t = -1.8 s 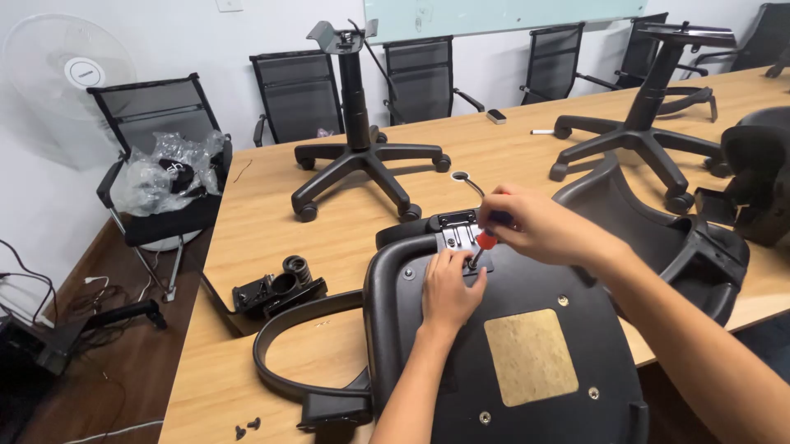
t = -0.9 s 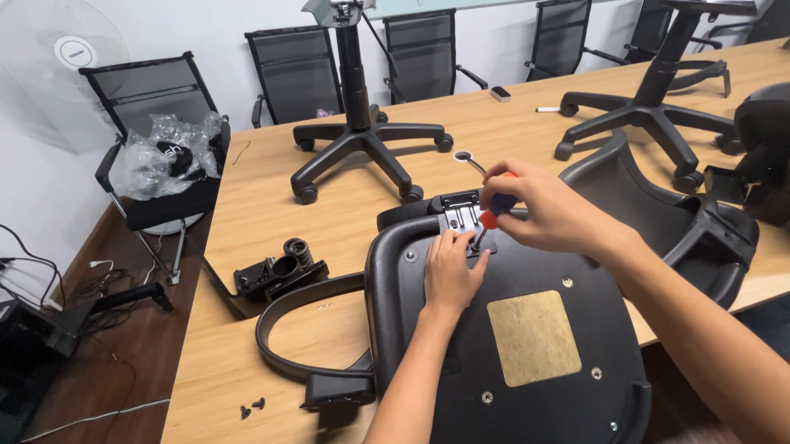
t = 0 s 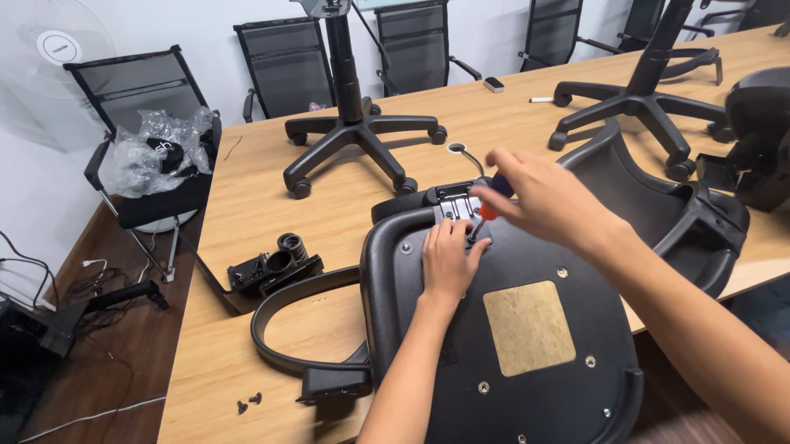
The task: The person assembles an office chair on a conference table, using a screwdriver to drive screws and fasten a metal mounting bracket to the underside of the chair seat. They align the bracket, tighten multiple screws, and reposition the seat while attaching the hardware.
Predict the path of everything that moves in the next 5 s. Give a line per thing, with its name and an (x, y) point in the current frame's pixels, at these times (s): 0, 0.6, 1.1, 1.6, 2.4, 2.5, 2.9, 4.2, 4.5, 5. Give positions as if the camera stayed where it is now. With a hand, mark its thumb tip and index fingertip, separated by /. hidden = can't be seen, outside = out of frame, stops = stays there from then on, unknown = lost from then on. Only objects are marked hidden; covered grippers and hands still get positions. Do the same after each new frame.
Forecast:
orange and blue screwdriver: (490, 207) (497, 210) (503, 210) (508, 206) (512, 213) (514, 207) (513, 194) (466, 171) (411, 190) (339, 240)
small black screw: (469, 244) (470, 243) (473, 239) (484, 238) (491, 239) (492, 233) hidden (414, 219) (344, 239) (277, 311)
left hand: (487, 242)/(471, 228) (479, 240)/(470, 233) (480, 238)/(472, 232) (485, 243)/(476, 236) (487, 241)/(475, 238) (488, 237)/(475, 235) (491, 226)/(475, 226) (421, 225)/(413, 216) (350, 241)/(343, 236) (271, 321)/(262, 317)
right hand: (478, 192)/(493, 167) (485, 194)/(505, 174) (504, 194)/(513, 183) (506, 190)/(510, 180) (512, 201)/(516, 186) (519, 202)/(516, 184) (519, 191)/(512, 168) (481, 147)/(486, 127) (432, 178)/(431, 156) (350, 230)/(354, 212)

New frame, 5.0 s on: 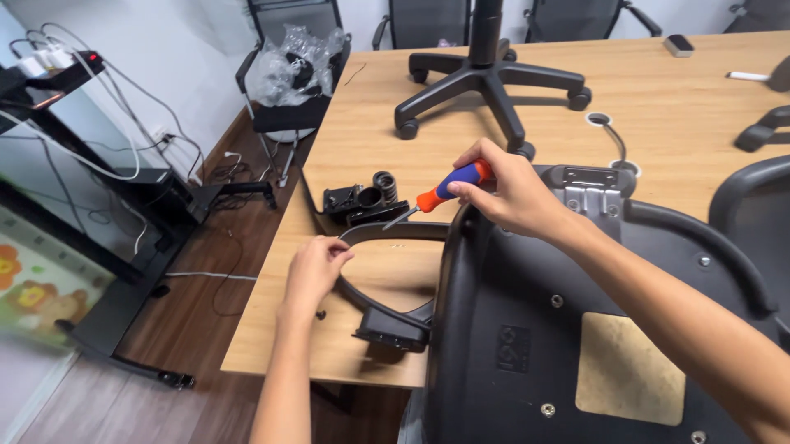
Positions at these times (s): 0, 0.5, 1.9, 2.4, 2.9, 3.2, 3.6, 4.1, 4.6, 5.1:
orange and blue screwdriver: (437, 196) (346, 245) (641, 176) (633, 179) (632, 180) (628, 176) (622, 176) (613, 182) (589, 181) (596, 181)
small black screw: (358, 249) (305, 280) (319, 293) stops
left hand: (351, 254)/(344, 248) (318, 284)/(313, 278) (580, 227)/(574, 155) (578, 232)/(561, 166) (578, 233)/(559, 167) (578, 232)/(559, 166) (575, 230)/(560, 167) (569, 219)/(560, 167) (568, 222)/(557, 168) (557, 220)/(563, 203)
right hand: (452, 188)/(462, 169) (353, 246)/(358, 221) (662, 164)/(692, 124) (643, 174)/(679, 132) (641, 176)/(680, 135) (637, 170)/(671, 129) (630, 161)/(667, 128) (613, 147)/(665, 165) (576, 150)/(616, 147) (623, 190)/(618, 181)

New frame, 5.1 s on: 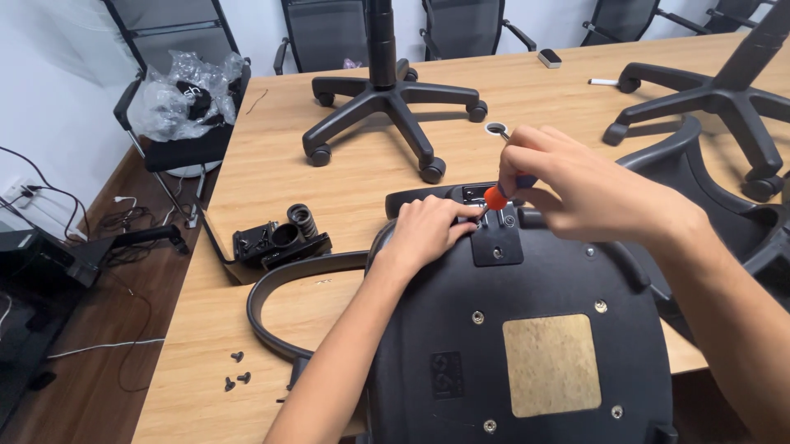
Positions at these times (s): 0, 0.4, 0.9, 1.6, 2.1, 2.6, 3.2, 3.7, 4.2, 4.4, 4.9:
left hand: (474, 230)/(477, 212) (473, 226)/(474, 212) (477, 233)/(462, 178) (478, 231)/(453, 196) stops
right hand: (522, 201)/(517, 194) (492, 160)/(524, 158) (513, 208)/(503, 183) (486, 181)/(502, 169) (483, 175)/(513, 149) (516, 186)/(522, 161) (511, 155)/(546, 168) (525, 203)/(487, 191) (495, 156)/(530, 164) (505, 172)/(512, 162) (492, 163)/(514, 125)

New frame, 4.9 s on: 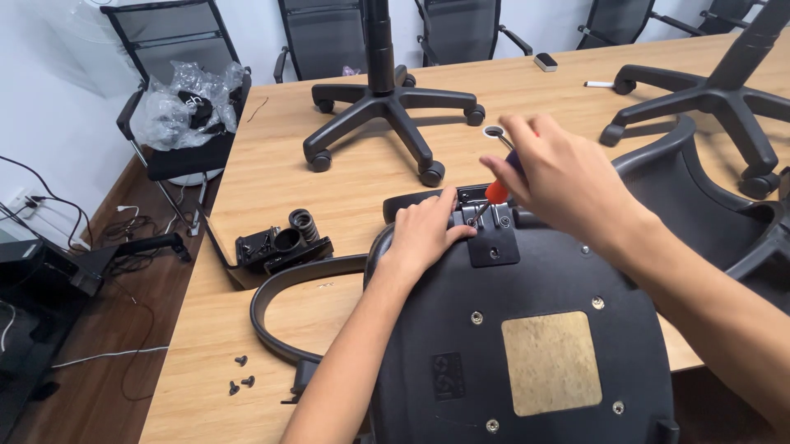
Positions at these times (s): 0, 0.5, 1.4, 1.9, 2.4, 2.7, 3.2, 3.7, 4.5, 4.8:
orange and blue screwdriver: (499, 190) (498, 198) (498, 188) (494, 186) (498, 189) (501, 192) (492, 194) (495, 190) (356, 179) (267, 252)
small black screw: (473, 222) (472, 223) (469, 223) (468, 222) (472, 222) (473, 220) (474, 219) (476, 222) (278, 232) (219, 306)
left hand: (475, 234)/(450, 201) (476, 234)/(451, 201) (475, 233)/(450, 199) (474, 232)/(451, 197) (468, 234)/(471, 216) (469, 234)/(470, 218) (470, 234)/(468, 219) (477, 229)/(472, 215) (301, 230)/(299, 220) (243, 302)/(237, 293)
right hand: (486, 164)/(507, 127) (530, 206)/(501, 193) (511, 195)/(495, 164) (496, 175)/(494, 151) (487, 160)/(510, 120) (502, 158)/(524, 154) (477, 174)/(494, 140) (485, 171)/(497, 142) (375, 153)/(386, 141) (276, 230)/(286, 213)

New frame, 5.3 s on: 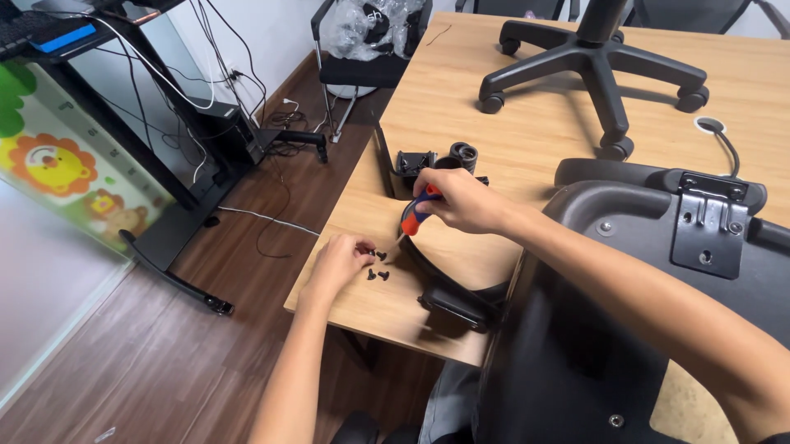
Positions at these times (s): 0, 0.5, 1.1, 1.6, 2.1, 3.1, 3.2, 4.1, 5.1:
orange and blue screwdriver: (413, 220) (447, 193) outside outside outside outside outside outside outside
small black screw: (370, 253) (377, 277) stops
small black screw: (734, 228) (734, 228) (734, 228) (754, 249) (757, 244) (746, 244) (743, 245) (746, 249) (744, 253)
metal mounting bracket with black bar: (712, 213) (712, 213) (712, 213) (719, 244) (716, 245) (707, 246) (706, 246) (709, 232) (702, 235)
left hand: (373, 260)/(370, 249) (399, 216)/(403, 206) (703, 206)/(729, 174) (733, 267)/(756, 226) (735, 256)/(758, 228) (722, 247)/(741, 234) (723, 248)/(741, 235) (715, 252)/(690, 186) (711, 264)/(679, 179)
right hand: (417, 209)/(419, 195) (456, 180)/(462, 163) outside outside outside outside outside outside outside

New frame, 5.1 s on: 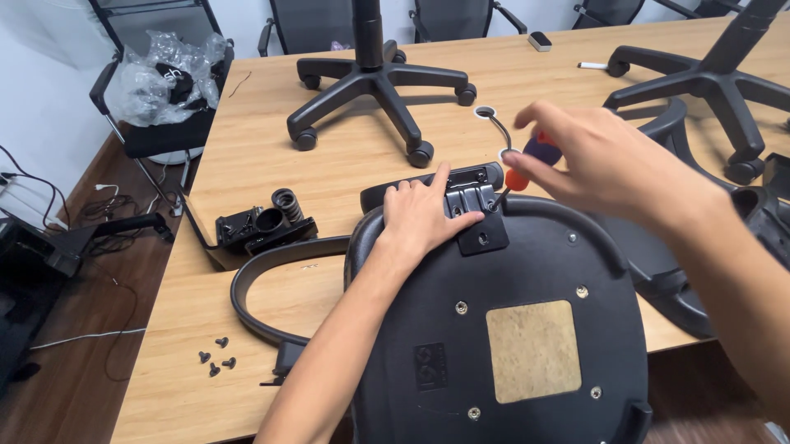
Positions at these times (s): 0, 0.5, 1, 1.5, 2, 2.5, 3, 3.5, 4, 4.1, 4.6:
left hand: (482, 221)/(442, 162) (482, 222)/(439, 168) (479, 221)/(437, 166) (479, 222)/(435, 168) (477, 221)/(435, 169) (476, 220)/(435, 168) (476, 221)/(435, 168) (478, 220)/(436, 167) (477, 218)/(435, 164) (478, 217)/(436, 162) (489, 221)/(496, 176)
right hand: (512, 163)/(526, 127) (520, 182)/(526, 159) (511, 152)/(537, 129) (536, 198)/(511, 176) (512, 165)/(514, 150) (505, 150)/(539, 147) (499, 176)/(515, 146) (531, 184)/(521, 166) (524, 175)/(522, 153) (528, 178)/(522, 154) (538, 193)/(518, 181)

